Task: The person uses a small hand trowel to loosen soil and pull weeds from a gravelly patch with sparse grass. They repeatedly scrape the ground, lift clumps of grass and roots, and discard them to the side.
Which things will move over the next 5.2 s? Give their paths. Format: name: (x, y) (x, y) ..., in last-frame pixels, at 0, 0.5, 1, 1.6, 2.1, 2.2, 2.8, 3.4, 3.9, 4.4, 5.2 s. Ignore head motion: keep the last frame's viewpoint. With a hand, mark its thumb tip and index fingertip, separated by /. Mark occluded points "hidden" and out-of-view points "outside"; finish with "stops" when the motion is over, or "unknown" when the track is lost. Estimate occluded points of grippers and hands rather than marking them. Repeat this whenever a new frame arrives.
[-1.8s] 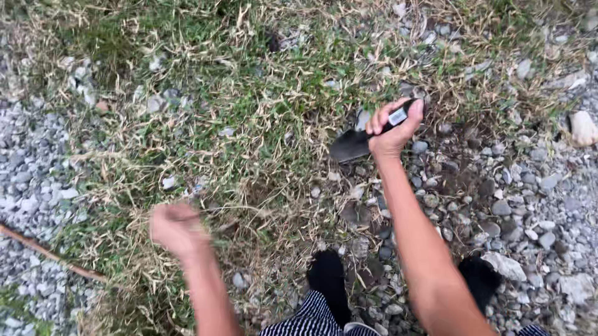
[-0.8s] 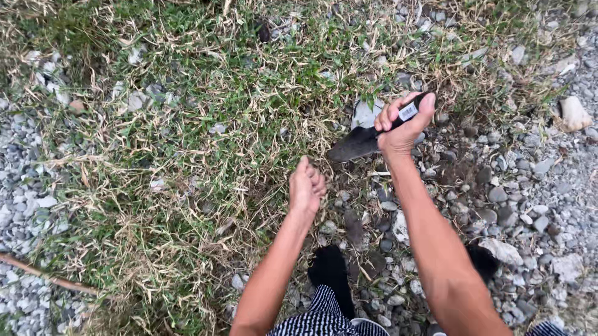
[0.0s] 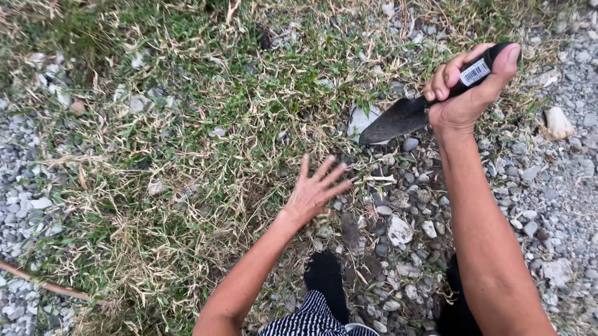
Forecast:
black hand trowel: (427, 105) (373, 138) (372, 138) (365, 132) (356, 116) (362, 116) (392, 84) (368, 82) (435, 23) (424, 19) (377, 73)
small tuft of dry grass: (322, 168) (265, 176) (196, 190) hidden hidden hidden hidden hidden hidden hidden hidden
left hand: (325, 199)/(348, 181) (260, 172)/(273, 187) (239, 177)/(232, 163) (307, 147)/(303, 141) (306, 161)/(306, 164) (309, 169)/(309, 172) (317, 179)/(317, 182) (322, 185)/(324, 194) (340, 167)/(331, 117) (338, 139)/(357, 111) (329, 123)/(325, 144)
right hand: (513, 58)/(464, 69) (431, 80)/(405, 93) (427, 91)/(402, 101) (429, 89)/(399, 100) (405, 67)/(382, 79) (406, 68)/(386, 78) (466, 59)/(423, 66) (467, 7)/(423, 31) outside outside outside/(407, 21)

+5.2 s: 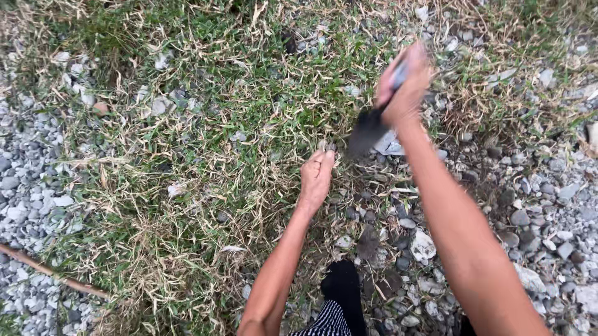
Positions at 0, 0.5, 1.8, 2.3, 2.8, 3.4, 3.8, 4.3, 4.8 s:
black hand trowel: (379, 112) (370, 126) (465, 77) (418, 86) (371, 116) (374, 123) (449, 78) (410, 87) (352, 106)
clump of grass with roots: (325, 147) (309, 147) (345, 165) (345, 166) (342, 173) (269, 167) (265, 151) hidden hidden
left hand: (330, 154)/(325, 173) (305, 144)/(314, 154) (341, 181)/(339, 189) (340, 180)/(340, 187) (339, 189)/(338, 196) (258, 164)/(254, 169) (218, 144)/(223, 111) (334, 167)/(328, 173) (327, 173)/(323, 181)
right hand: (448, 47)/(411, 64) (403, 65)/(383, 82) (556, 55)/(490, 61) (489, 49)/(440, 64) (445, 37)/(407, 55) (413, 66)/(387, 82) (566, 40)/(498, 53) (496, 52)/(436, 69) (436, 61)/(400, 69)

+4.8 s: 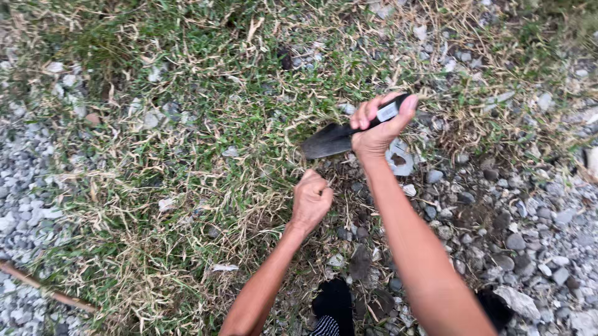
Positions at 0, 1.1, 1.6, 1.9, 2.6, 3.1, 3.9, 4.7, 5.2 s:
black hand trowel: (352, 130) (340, 127) (401, 154) (376, 174) (477, 160) (423, 172) (434, 175) (428, 159) (385, 174)
clump of green and dry grass: (313, 165) (275, 209) (250, 225) (221, 213) hidden hidden hidden hidden hidden
tuft of dry grass: hidden hidden hidden hidden (315, 208) (319, 222) (195, 172) hidden hidden
left hand: (326, 191)/(320, 200) (312, 243)/(306, 253) (278, 257)/(276, 262) (206, 227)/(191, 221) (333, 222)/(310, 205) (313, 235)/(317, 227) (212, 177)/(207, 174) (325, 203)/(321, 216) (325, 207)/(323, 215)
right hand: (440, 92)/(403, 96) (362, 120)/(354, 110) (487, 128)/(443, 129) (455, 133)/(419, 140) outside/(536, 150) (519, 155)/(467, 155) (527, 171)/(475, 162) (512, 156)/(457, 155) (467, 147)/(432, 145)

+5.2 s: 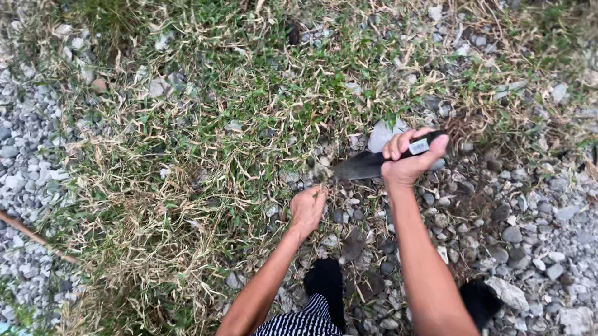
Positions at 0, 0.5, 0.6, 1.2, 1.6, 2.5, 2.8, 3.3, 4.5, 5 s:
black hand trowel: (384, 161) (381, 163) (397, 155) (399, 132) (390, 136) (400, 171) (371, 168) (384, 175) (340, 159) (327, 153)
clump of long grass runners: (322, 182) (316, 191) (315, 188) (291, 198) (195, 227) hidden hidden hidden hidden hidden
clump of straggly grass: hidden hidden hidden hidden hidden (283, 185) (283, 185) (283, 185) (296, 189) (288, 186)
left hand: (324, 192)/(322, 200) (321, 194)/(315, 205) (320, 196)/(313, 206) (285, 209)/(291, 211) (154, 250)/(165, 254) (300, 208)/(291, 188) (300, 212)/(296, 196) (304, 212)/(294, 199) (302, 192)/(298, 199) (292, 194)/(293, 200)
right hand: (473, 134)/(435, 130) (463, 133)/(425, 135) (483, 139)/(437, 137) (474, 127)/(428, 121) (470, 129)/(427, 124) (485, 156)/(443, 150) (435, 156)/(411, 151) (457, 169)/(428, 159) (396, 115)/(368, 121) (377, 125)/(354, 126)

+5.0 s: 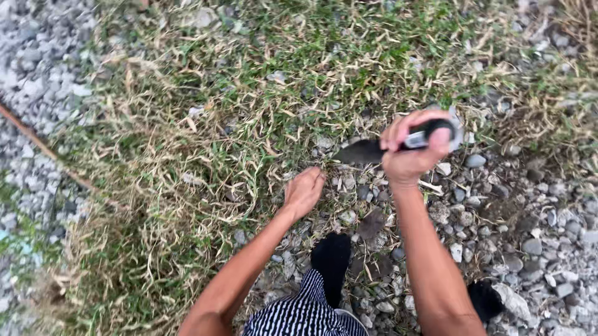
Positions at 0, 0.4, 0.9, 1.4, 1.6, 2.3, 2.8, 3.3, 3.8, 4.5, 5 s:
black hand trowel: (387, 148) (377, 152) (379, 142) (384, 140) (347, 154) (400, 126) (340, 97) (325, 85) (361, 98) (475, 81) (372, 65)
clump of straggly grass: (320, 167) (319, 171) (315, 169) (295, 183) (193, 193) hidden hidden hidden hidden hidden hidden
small weed tuft: hidden hidden hidden hidden hidden (292, 126) (309, 136) (306, 139) (291, 181) hidden hidden
tuft of green grass: hidden hidden hidden hidden hidden hidden hidden hidden hidden (328, 104) (336, 126)
left hand: (320, 176)/(319, 182) (321, 179)/(318, 184) (318, 181)/(313, 190) (291, 191)/(290, 197) (183, 214)/(179, 215) (304, 146)/(284, 126) (314, 151)/(311, 167) (310, 162)/(306, 169) (289, 191)/(286, 201) (356, 123)/(315, 99) (338, 139)/(336, 145)
right hand: (458, 133)/(425, 127) (433, 119)/(409, 118) (450, 133)/(418, 127) (462, 118)/(423, 118) (414, 123)/(394, 114) (509, 128)/(463, 107) (414, 87)/(383, 80) (349, 68)/(354, 78) (385, 71)/(390, 81) (597, 62)/(547, 60) (428, 2)/(407, 11)

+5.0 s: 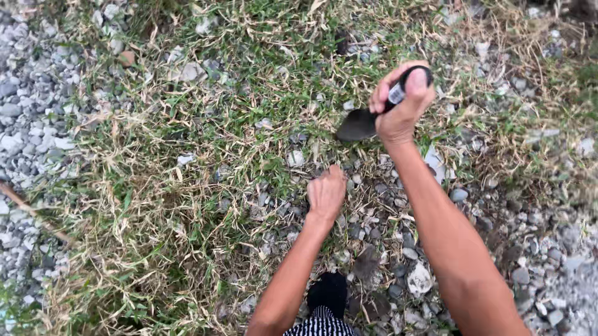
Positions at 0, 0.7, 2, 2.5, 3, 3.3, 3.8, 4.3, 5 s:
black hand trowel: (378, 113) (419, 92) (415, 116) (412, 130) (367, 168) (442, 131) (385, 160) (425, 125) (384, 167)
tuft of green grass: (335, 161) (334, 163) (342, 191) hidden hidden hidden hidden hidden hidden
grass tuft with pale roots: hidden hidden hidden (326, 179) (320, 179) (318, 186) (317, 186) (318, 185) (302, 184)
left hand: (337, 172)/(335, 178) (330, 177)/(332, 180) (341, 210)/(340, 209) (327, 187)/(332, 203) (328, 190)/(332, 207) (322, 193)/(327, 208) (319, 193)/(327, 206) (320, 194)/(325, 208) (305, 195)/(313, 209)
right hand: (429, 64)/(407, 68) (501, 82)/(441, 78) (465, 114)/(430, 104) (500, 77)/(453, 96) (440, 115)/(406, 131) (516, 111)/(462, 119) (479, 114)/(444, 114) (489, 102)/(446, 114) (435, 152)/(405, 154)

